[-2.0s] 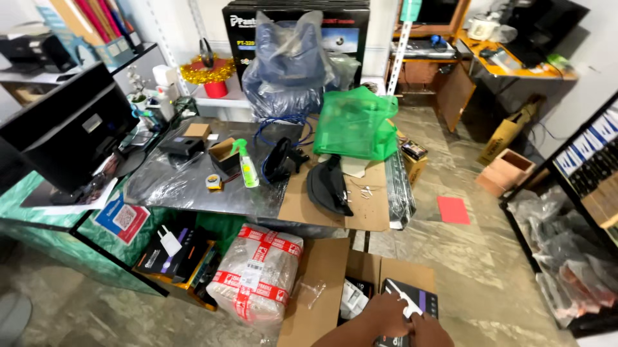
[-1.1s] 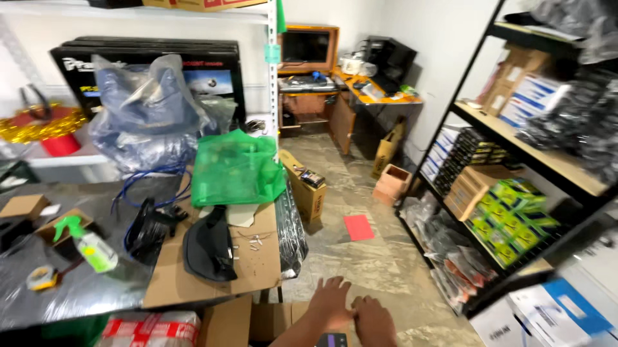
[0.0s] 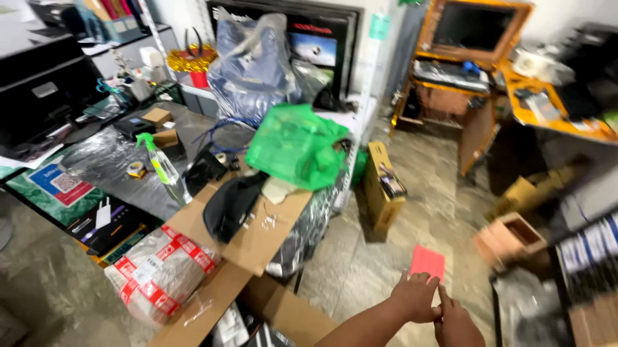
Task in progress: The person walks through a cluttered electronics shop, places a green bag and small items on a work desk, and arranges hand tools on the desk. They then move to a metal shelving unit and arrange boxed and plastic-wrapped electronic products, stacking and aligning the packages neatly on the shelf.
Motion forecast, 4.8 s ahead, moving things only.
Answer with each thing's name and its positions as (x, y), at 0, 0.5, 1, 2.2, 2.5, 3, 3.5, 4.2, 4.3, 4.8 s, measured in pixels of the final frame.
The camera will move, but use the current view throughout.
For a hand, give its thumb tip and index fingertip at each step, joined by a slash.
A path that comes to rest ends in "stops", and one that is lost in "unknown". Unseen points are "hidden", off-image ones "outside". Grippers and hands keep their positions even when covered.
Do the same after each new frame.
green bag: (295, 147) (295, 147) (295, 147) (191, 137) (266, 157) (258, 181) (266, 177) (258, 153) (258, 153) hidden
left hand: (443, 312)/(437, 276) (365, 200)/(361, 178) (320, 162)/(323, 140) (127, 61)/(128, 64) (248, 147)/(241, 146) (258, 206)/(217, 192) (263, 195)/(229, 178) (265, 185)/(257, 164) (274, 175)/(272, 160) (363, 141)/(367, 130)
right hand: (434, 317)/(440, 281) (381, 192)/(381, 175) (356, 163)/(351, 150) (254, 170)/(250, 167) (249, 140)/(242, 157) (266, 199)/(237, 178) (265, 194)/(246, 170) (283, 179)/(279, 169) (294, 168)/(289, 158) (383, 137)/(384, 126)

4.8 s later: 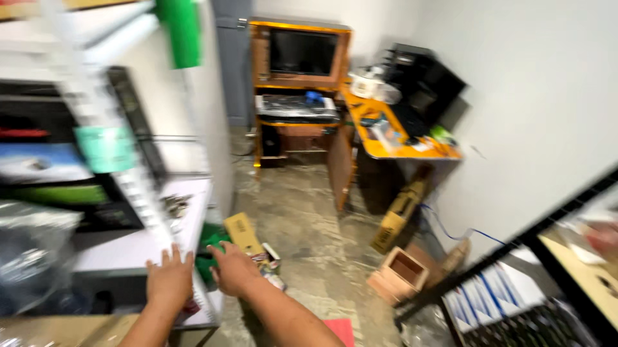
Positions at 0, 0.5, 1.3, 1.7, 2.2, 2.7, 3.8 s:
clear bag of white cable ties: (384, 133) (384, 133) (384, 133) (384, 133) (384, 133) (375, 142) (391, 130)
left hand: (184, 276)/(188, 251) (320, 253)/(315, 224) (347, 205)/(345, 189) (341, 184)/(340, 171) (349, 160)/(350, 153) (356, 146)/(353, 145) (367, 147)/(374, 142)
right hand: (211, 270)/(209, 245) (325, 250)/(325, 230) (371, 212)/(372, 201) (355, 194)/(357, 187) (363, 167)/(365, 162) (379, 164)/(386, 157) (390, 151)/(403, 147)

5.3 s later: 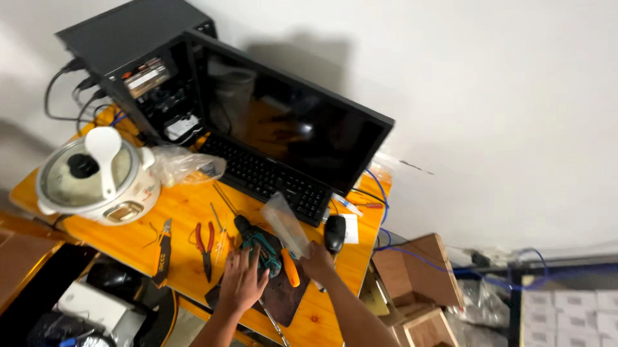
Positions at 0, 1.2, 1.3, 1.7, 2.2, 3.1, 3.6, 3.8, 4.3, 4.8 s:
clear bag of white cable ties: (287, 224) (342, 251) (339, 255) (345, 253) stops
teal cordless drill: (259, 246) (259, 246) (259, 246) (250, 261) (254, 262) (249, 262) (249, 262) (249, 262) (258, 259) (261, 266)
blue-handled scissors: (294, 243) (294, 243) (294, 243) (294, 243) (281, 266) (301, 273) (301, 270) (301, 274) stops
orange-handled screwdriver: (289, 265) (289, 265) (289, 265) (287, 264) (307, 272) (347, 283) (345, 280) (344, 277) (344, 289) (344, 289)
left hand: (268, 272)/(256, 243) (310, 303)/(304, 283) (301, 308)/(294, 290) (278, 284)/(266, 266) (288, 289)/(275, 271) (322, 290)/(321, 271) (311, 297)/(306, 279) (283, 287)/(281, 276) (252, 279)/(239, 264) (248, 302)/(241, 283)
right hand: (298, 257)/(306, 246) (331, 265)/(337, 250) (333, 260)/(340, 247) (287, 266)/(292, 246) (288, 292)/(308, 270) (332, 291)/(348, 287) (335, 286)/(344, 272) (335, 280)/(348, 270) (331, 271)/(343, 261) (290, 292)/(304, 270)

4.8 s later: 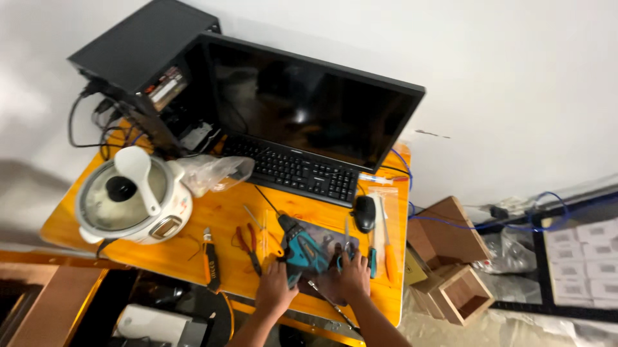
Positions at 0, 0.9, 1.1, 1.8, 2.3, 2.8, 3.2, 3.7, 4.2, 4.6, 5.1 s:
teal cordless drill: (302, 251) (337, 256) (335, 254) (343, 257) stops
blue-handled scissors: (346, 251) (376, 259) (375, 262) (386, 269) stops
long metal drill bit: (330, 304) (330, 304) (330, 304) (330, 304) (327, 301) (368, 289) hidden hidden hidden hidden hidden
black and orange utility knife: (211, 262) (211, 262) (211, 262) (211, 262) (213, 251) (244, 246) (297, 255) (385, 262) (371, 264) (370, 267) (369, 278)
red-handled pliers: (250, 248) (250, 248) (250, 248) (250, 248) (250, 248) (250, 248) (250, 248) (255, 241) (255, 243) (254, 226) (267, 234)
left hand: (296, 287)/(285, 271) (307, 275)/(314, 251) (304, 272)/(314, 248) (290, 277)/(280, 257) (231, 260)/(206, 247) (253, 264)/(238, 243) (305, 267)/(294, 244) (271, 244)/(265, 233) (262, 252)/(246, 246) (265, 229)/(246, 229) (279, 241)/(264, 243)
right hand: (333, 270)/(342, 248) (367, 272)/(381, 256) (363, 271)/(374, 253) (363, 268)/(380, 249) (336, 305)/(344, 296) (366, 302)/(374, 299) (360, 253)/(365, 251) (378, 265)/(388, 255) (363, 279)/(378, 264) (366, 286)/(374, 275) (370, 299)/(374, 290)

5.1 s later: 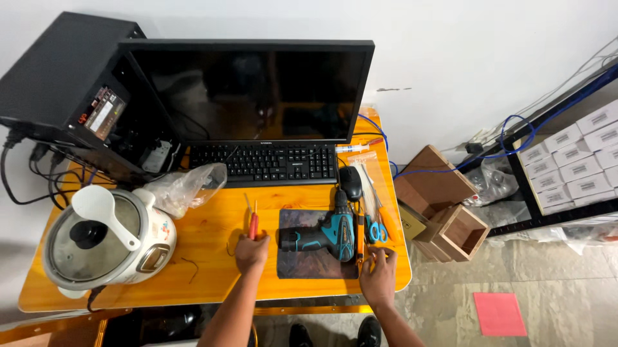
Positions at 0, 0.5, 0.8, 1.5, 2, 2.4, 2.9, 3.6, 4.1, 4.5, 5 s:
yellow-orange screwdriver: (249, 220) (266, 228) (321, 227) hidden hidden (438, 225) (433, 217) (468, 216) stops
red-handled pliers: (253, 228) (240, 239) (290, 234) (344, 229) (343, 227) (337, 230) (335, 235) (356, 239) (368, 203) (372, 206) (378, 211)
left hand: (267, 231)/(253, 239) (264, 237)/(258, 235) (306, 245)/(305, 238) (360, 221)/(348, 217) (347, 237)/(333, 232) (342, 238)/(327, 234) (341, 243)/(326, 238) (343, 247)/(352, 232) (347, 246)/(351, 226) (335, 251)/(339, 233) (336, 245)/(340, 231)
right hand: (369, 257)/(371, 248) (331, 249)/(331, 236) (307, 226)/(307, 228) (354, 229)/(360, 207) (353, 253)/(358, 228) (388, 241)/(395, 217) (381, 222)/(383, 210) (361, 230)/(353, 226) (374, 206)/(372, 197) (365, 219)/(379, 201) (405, 192)/(396, 192)

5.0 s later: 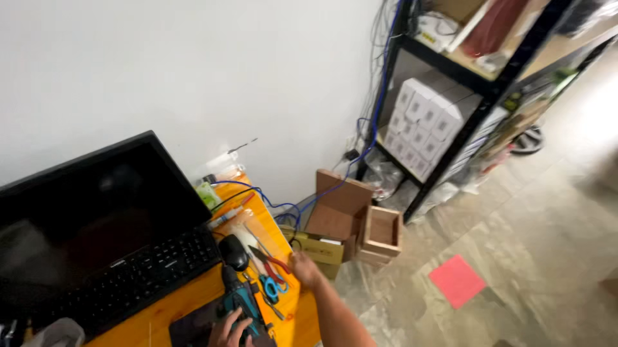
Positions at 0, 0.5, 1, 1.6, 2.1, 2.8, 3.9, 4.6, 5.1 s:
plastic-wrapped black device: hidden hidden hidden hidden (588, 14) (588, 14) (581, 0) (560, 6) (535, 16)
left hand: (252, 322)/(251, 303) (287, 323)/(288, 310) (351, 342)/(351, 326) (443, 258)/(444, 244) (516, 163)/(521, 146) (580, 135)/(592, 117) (572, 28)/(556, 2) (547, 32)/(538, 3) (528, 37)/(510, 19)
right hand: (285, 232)/(284, 234) (350, 289)/(346, 292) (369, 322)/(362, 314) (445, 251)/(440, 244) (520, 156)/(520, 142) (596, 133)/(596, 123) (614, 17)/(606, 13) outside (527, 8)/outside

